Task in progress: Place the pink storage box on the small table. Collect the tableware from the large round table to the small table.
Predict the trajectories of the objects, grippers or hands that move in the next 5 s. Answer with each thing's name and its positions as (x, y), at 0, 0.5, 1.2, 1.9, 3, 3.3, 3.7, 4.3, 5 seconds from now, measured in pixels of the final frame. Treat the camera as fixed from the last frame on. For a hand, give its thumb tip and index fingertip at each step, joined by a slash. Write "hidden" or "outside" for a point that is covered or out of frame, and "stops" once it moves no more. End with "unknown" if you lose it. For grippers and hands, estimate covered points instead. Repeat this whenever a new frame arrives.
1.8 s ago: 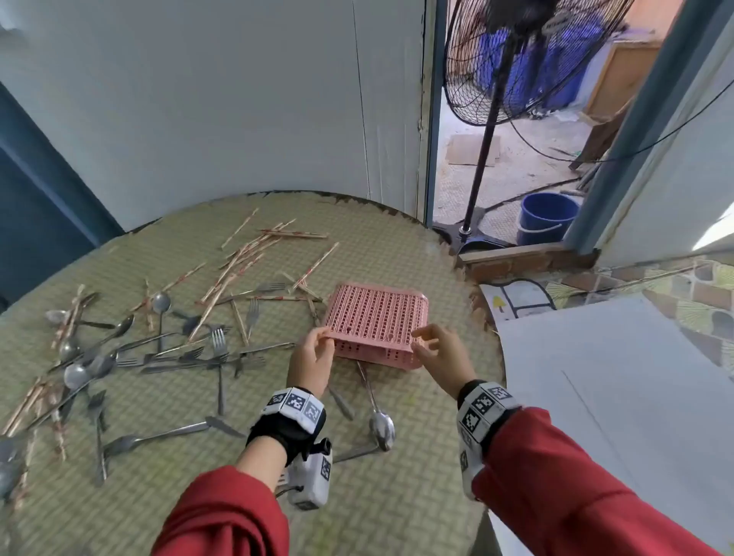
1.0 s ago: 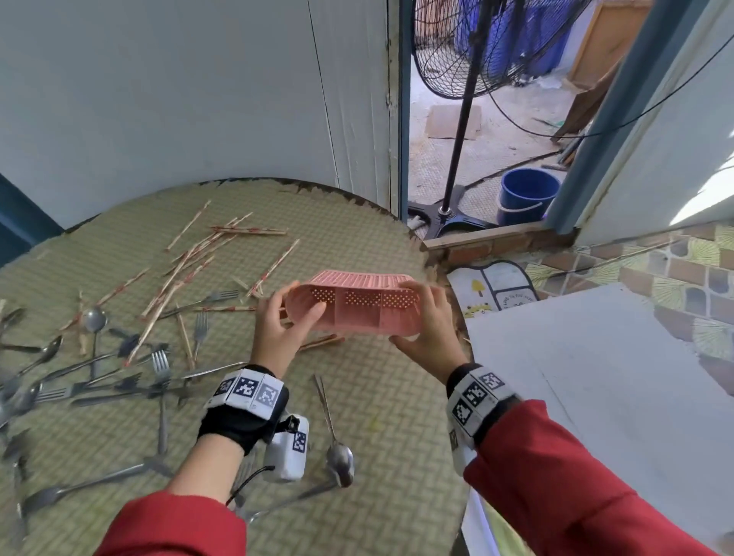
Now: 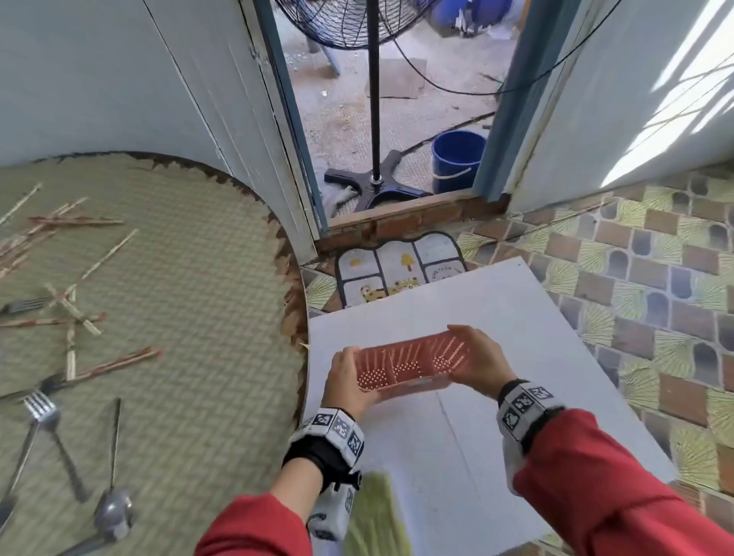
bunch of metal forks: hidden hidden outside outside outside outside outside outside (2, 479)
left hand: (389, 391)/(364, 352) (368, 391)/(348, 353) (154, 456)/(152, 425) outside outside outside outside outside outside
right hand: (444, 376)/(447, 331) (442, 368)/(432, 324) (261, 379)/(235, 367) outside/(25, 555) outside outside (29, 473)/(13, 463) outside (77, 477)/(110, 427)

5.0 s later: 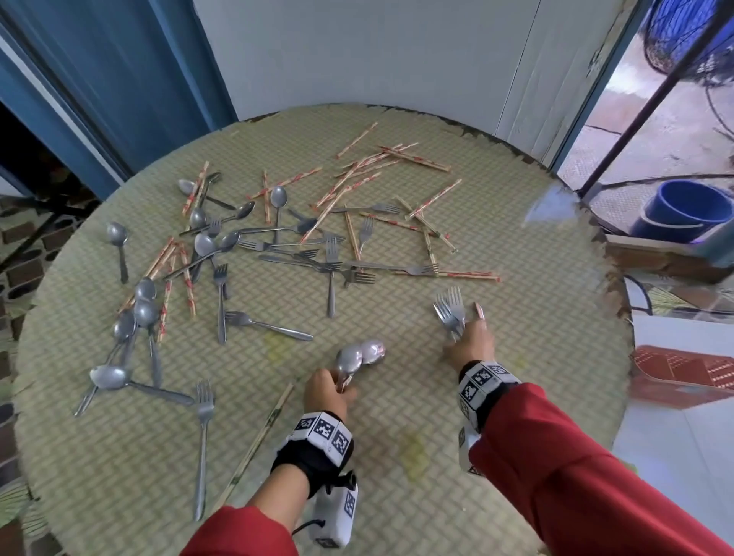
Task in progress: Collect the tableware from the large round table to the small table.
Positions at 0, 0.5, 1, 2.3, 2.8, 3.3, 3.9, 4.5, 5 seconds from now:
bunch of metal spoons: (353, 363) (375, 318) (677, 356) outside stops
bunch of metal forks: (454, 319) (461, 309) outside outside outside stops
bunch of spoons, fork and chopsticks: hidden hidden hidden hidden hidden (279, 457) (271, 440) (195, 421) (152, 419)
bunch of spoons and fork: hidden hidden hidden hidden hidden (494, 358) (383, 355) (278, 329) (260, 328)
left hand: (351, 388)/(336, 380) (373, 334)/(370, 339) (713, 367)/(733, 369) outside (699, 364)/(718, 363) (415, 388)/(418, 380) (261, 447)/(260, 442) (208, 439)/(197, 442) (192, 449)/(168, 449)
right hand: (452, 342)/(470, 318) (464, 332)/(463, 329) outside outside outside (508, 353)/(479, 344) (400, 345)/(393, 347) (296, 331)/(291, 326) (268, 326)/(275, 317)

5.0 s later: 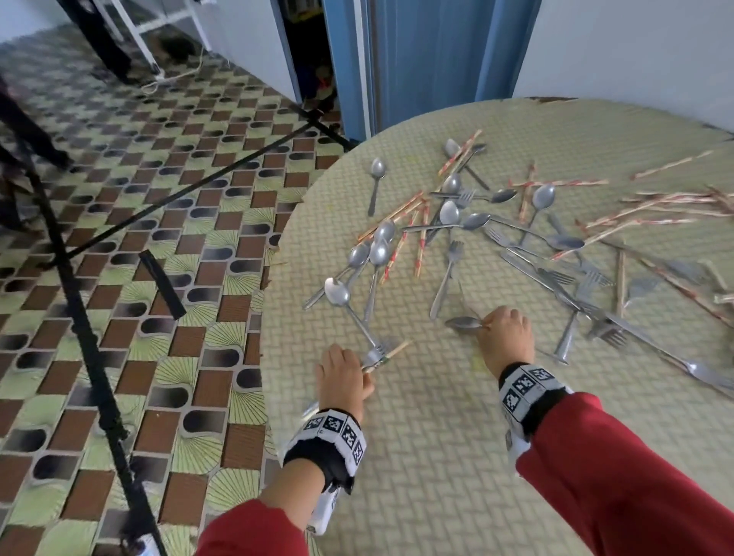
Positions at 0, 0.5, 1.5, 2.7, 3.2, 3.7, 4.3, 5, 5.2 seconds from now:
bunch of spoons, fork and chopsticks: (373, 361) (332, 295) (318, 254) (476, 283) outside outside outside outside outside
bunch of spoons and fork: (473, 324) (452, 270) (397, 245) (559, 311) outside hidden outside outside outside
left hand: (372, 396)/(355, 383) (336, 314)/(340, 300) (324, 260)/(325, 271) (461, 307)/(468, 311) outside outside outside outside outside
right hand: (485, 329)/(492, 323) (459, 280)/(461, 278) (395, 260)/(399, 260) (555, 340)/(547, 335) outside unknown

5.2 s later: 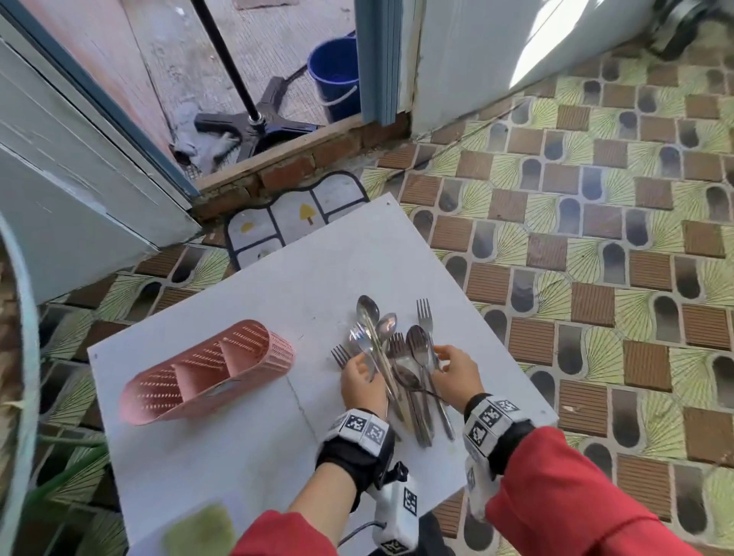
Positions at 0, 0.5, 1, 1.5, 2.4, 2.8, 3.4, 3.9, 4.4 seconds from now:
bunch of spoons and fork: (422, 369) (405, 374) (405, 374) hidden hidden hidden hidden hidden hidden
left hand: (374, 374)/(362, 357) (319, 434)/(324, 416) outside unknown
right hand: (432, 363)/(434, 348) (434, 409)/(421, 397) outside unknown

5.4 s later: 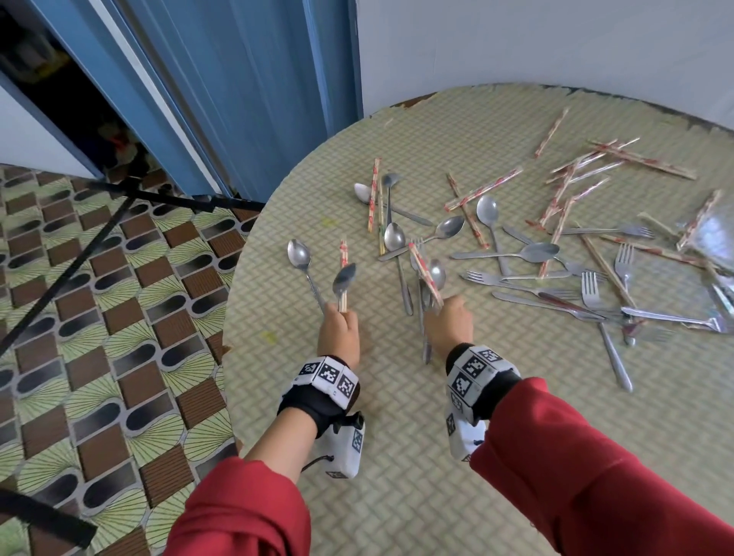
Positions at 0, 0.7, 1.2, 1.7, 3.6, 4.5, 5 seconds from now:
bunch of spoons and wrapped chopsticks: (343, 287) (306, 260) (339, 266) hidden hidden outside outside
bunch of wrapped chopsticks and spoons: (428, 281) (419, 266) (487, 278) hidden hidden outside outside
left hand: (345, 309)/(346, 312) (319, 277)/(302, 282) (332, 293)/(323, 288) unknown
right hand: (433, 313)/(442, 310) (439, 297)/(436, 292) (494, 318)/(485, 314) unknown

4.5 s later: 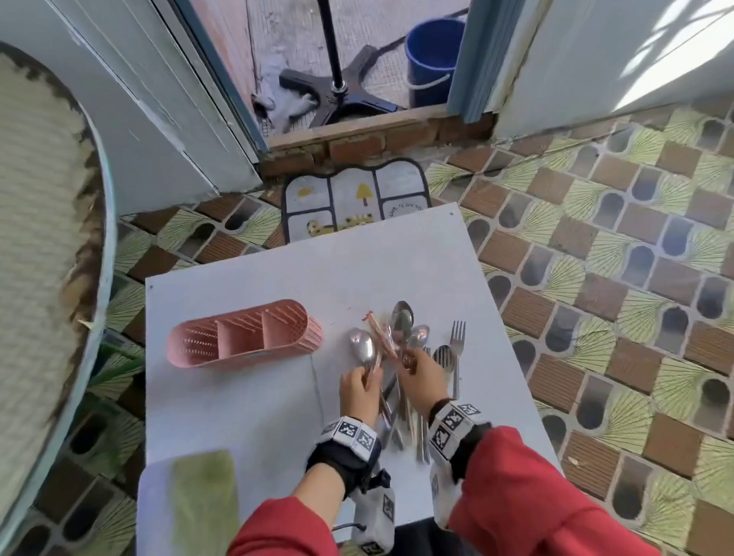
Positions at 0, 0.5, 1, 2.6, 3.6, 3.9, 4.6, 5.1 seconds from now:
bunch of spoons and wrapped chopsticks: (368, 355) (363, 367) (361, 382) hidden hidden hidden hidden hidden
bunch of wrapped chopsticks and spoons: (388, 342) (393, 371) (393, 371) hidden hidden hidden hidden hidden
left hand: (379, 372)/(377, 385) (352, 398)/(350, 375) unknown
right hand: (399, 360)/(399, 356) (432, 387)/(422, 371) unknown

